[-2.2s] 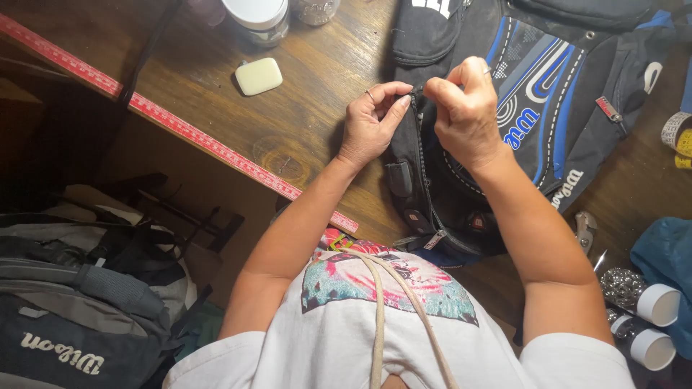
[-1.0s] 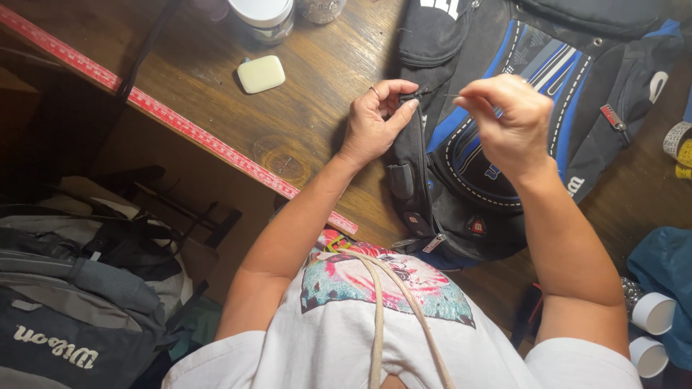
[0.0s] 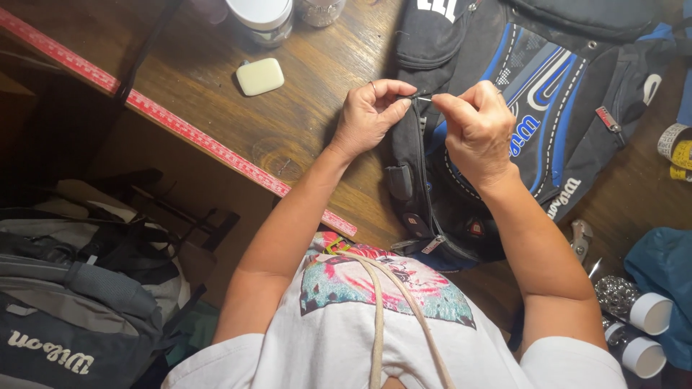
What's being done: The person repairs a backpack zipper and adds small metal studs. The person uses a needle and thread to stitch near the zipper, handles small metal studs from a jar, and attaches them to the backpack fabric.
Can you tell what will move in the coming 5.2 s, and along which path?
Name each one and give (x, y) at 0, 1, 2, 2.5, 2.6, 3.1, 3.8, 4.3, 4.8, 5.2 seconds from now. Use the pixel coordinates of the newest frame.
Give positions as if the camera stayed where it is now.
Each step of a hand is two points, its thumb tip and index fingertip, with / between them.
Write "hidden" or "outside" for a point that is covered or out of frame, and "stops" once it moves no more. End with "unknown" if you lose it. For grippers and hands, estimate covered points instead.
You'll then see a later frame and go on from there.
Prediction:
left hand: (409, 102)/(414, 88) (408, 98)/(414, 89) (410, 96)/(414, 84) (409, 97)/(414, 87) (410, 97)/(416, 88) (409, 98)/(416, 89) (411, 98)/(417, 90) (412, 98)/(419, 89) (419, 95)/(423, 83) (435, 119)/(442, 111)
right hand: (450, 97)/(434, 99) (441, 88)/(432, 91) (434, 98)/(433, 102) (428, 101)/(432, 97) (428, 103)/(431, 100) (426, 90)/(432, 89) (442, 84)/(437, 88) (435, 96)/(435, 88) (427, 94)/(432, 89) (435, 106)/(435, 113)

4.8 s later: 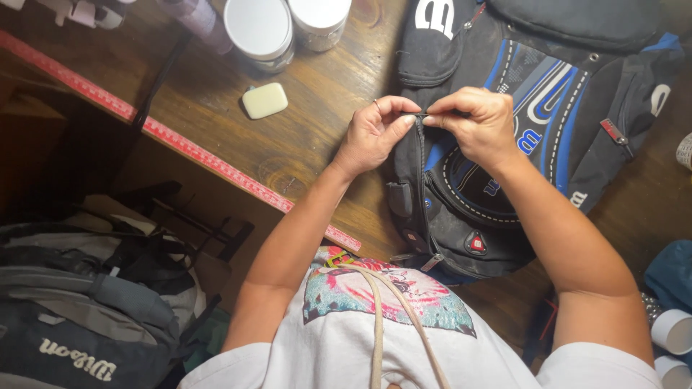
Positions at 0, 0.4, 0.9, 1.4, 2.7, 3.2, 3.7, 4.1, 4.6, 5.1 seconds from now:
black and blue Wilson backpack: (526, 124) (534, 128) (531, 122) (533, 125) (517, 159) (483, 194) (456, 189) (453, 179) (449, 181) (454, 184)
sewing needle with thread: (423, 115) hidden hidden hidden hidden hidden hidden (398, 247) (388, 211) (397, 212)
left hand: (414, 117)/(419, 105) (433, 138)/(439, 131) (434, 138)/(438, 130) (417, 138)/(426, 118) (411, 190)/(422, 165) (395, 205)/(412, 199) (398, 219)/(405, 217) (401, 186)/(402, 212) (399, 196)/(414, 210) (399, 198)/(412, 210)
right hand: (424, 115)/(428, 110) (433, 125)/(434, 132) (440, 141)/(453, 110) (432, 133)/(422, 129) (390, 192)/(391, 193) (375, 253)/(363, 251) (367, 241)/(362, 239) (409, 258)/(408, 263) (378, 212)/(374, 213) (386, 214)/(381, 212)

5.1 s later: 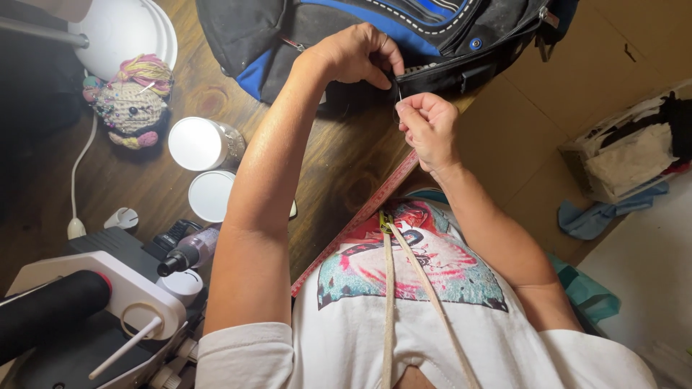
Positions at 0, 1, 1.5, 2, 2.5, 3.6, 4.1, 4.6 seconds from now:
black and blue Wilson backpack: (378, 24) (377, 15) (381, 12) (382, 8) (388, 2) outside outside outside
left hand: (386, 89)/(400, 76) (386, 95)/(398, 81) (398, 77)/(397, 83) (391, 89)/(395, 92) (402, 108)/(374, 117) (405, 93)/(393, 91) (383, 115)/(382, 107) (383, 95)/(389, 94)
right hand: (399, 105)/(397, 110) (394, 99)/(396, 105) (394, 102)/(399, 110) (399, 101)/(401, 114) (433, 89)/(424, 92) (414, 68)/(408, 55) (401, 91)/(401, 79) (403, 90)/(401, 79)

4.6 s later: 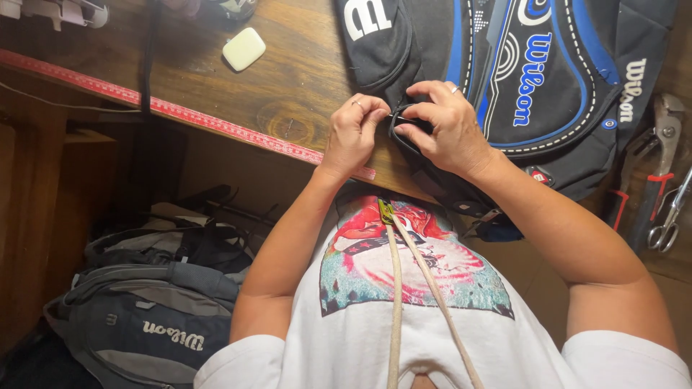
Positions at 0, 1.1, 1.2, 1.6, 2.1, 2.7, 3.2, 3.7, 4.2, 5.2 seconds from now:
black and blue Wilson backpack: (506, 76) (507, 66) (506, 64) (501, 70) (502, 70) (493, 66) (488, 64) (473, 56) (467, 50) (468, 51)
sewing needle with thread: (391, 115) (451, 37) (451, 40) (404, 128) (407, 123) (400, 126) (401, 119) (395, 104) (380, 102) (364, 93)
left hand: (384, 106)/(388, 112) (394, 131)/(396, 115) (396, 129)/(398, 112) (394, 123)/(396, 113) (394, 125)/(391, 115) (390, 135)/(387, 126) (398, 131)/(378, 104) (382, 119)/(363, 93) stops
right hand: (397, 124)/(406, 117) (444, 37)/(451, 42) (449, 35)/(458, 41) (423, 125)/(416, 130) (417, 126)/(416, 129) (409, 133)/(401, 125) (407, 130)/(404, 125) (394, 123)/(386, 119) (394, 118)/(387, 118) (381, 108)/(379, 94)

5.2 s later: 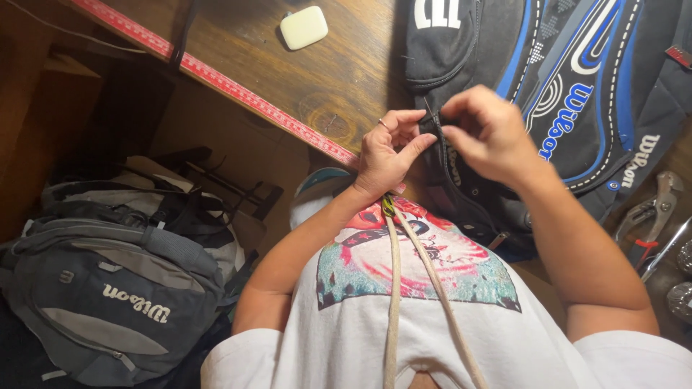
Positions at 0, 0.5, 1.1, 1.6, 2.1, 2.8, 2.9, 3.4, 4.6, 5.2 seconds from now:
black and blue Wilson backpack: (546, 97) (549, 95) (549, 98) (552, 98) (550, 96) (548, 97) (555, 95) (558, 93) (561, 96) (559, 104)
sewing needle with thread: (429, 109) (421, 113) (433, 111) (443, 110) (437, 114) (435, 113) (434, 113) (432, 112) (409, 83) (428, 91)
left hand: (432, 137)/(423, 111) (435, 136)/(407, 114) (431, 134)/(410, 124) (429, 132)/(421, 116) (429, 131)/(422, 116) (427, 134)/(404, 127) (425, 135)/(402, 130) (434, 162)/(420, 154) (410, 111)/(409, 95) (418, 111)/(427, 105)
right hand: (442, 128)/(446, 114) (425, 118)/(427, 111) (451, 32)/(461, 32) (468, 92)/(454, 102) (465, 87)/(460, 108) (419, 123)/(431, 124) (431, 117)/(432, 116) (434, 106)/(441, 100) (427, 134)/(444, 113) (467, 96)/(456, 89)

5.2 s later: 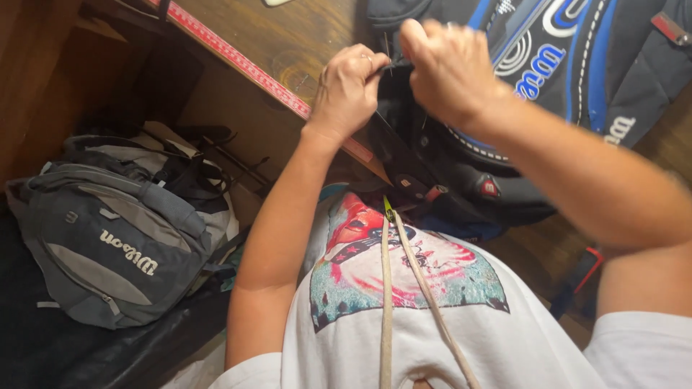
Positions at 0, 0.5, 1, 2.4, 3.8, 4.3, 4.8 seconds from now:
black and blue Wilson backpack: (519, 70) (521, 80) (500, 88) (500, 80) (529, 74) (513, 58) (507, 61)
sewing needle with thread: (387, 52) hidden hidden hidden (403, 51) (393, 65) hidden
left hand: (378, 72)/(387, 67) (379, 74)/(387, 63) (379, 84)/(384, 69) (458, 190)/(458, 192) (386, 88)/(410, 47) (392, 75)/(390, 67) (383, 76)/(391, 64)
right hand: (428, 60)/(416, 51) (429, 147)/(439, 108) (449, 136)/(445, 124) (477, 232)/(475, 242) outside (458, 85)/(441, 83) (407, 57)/(409, 68)

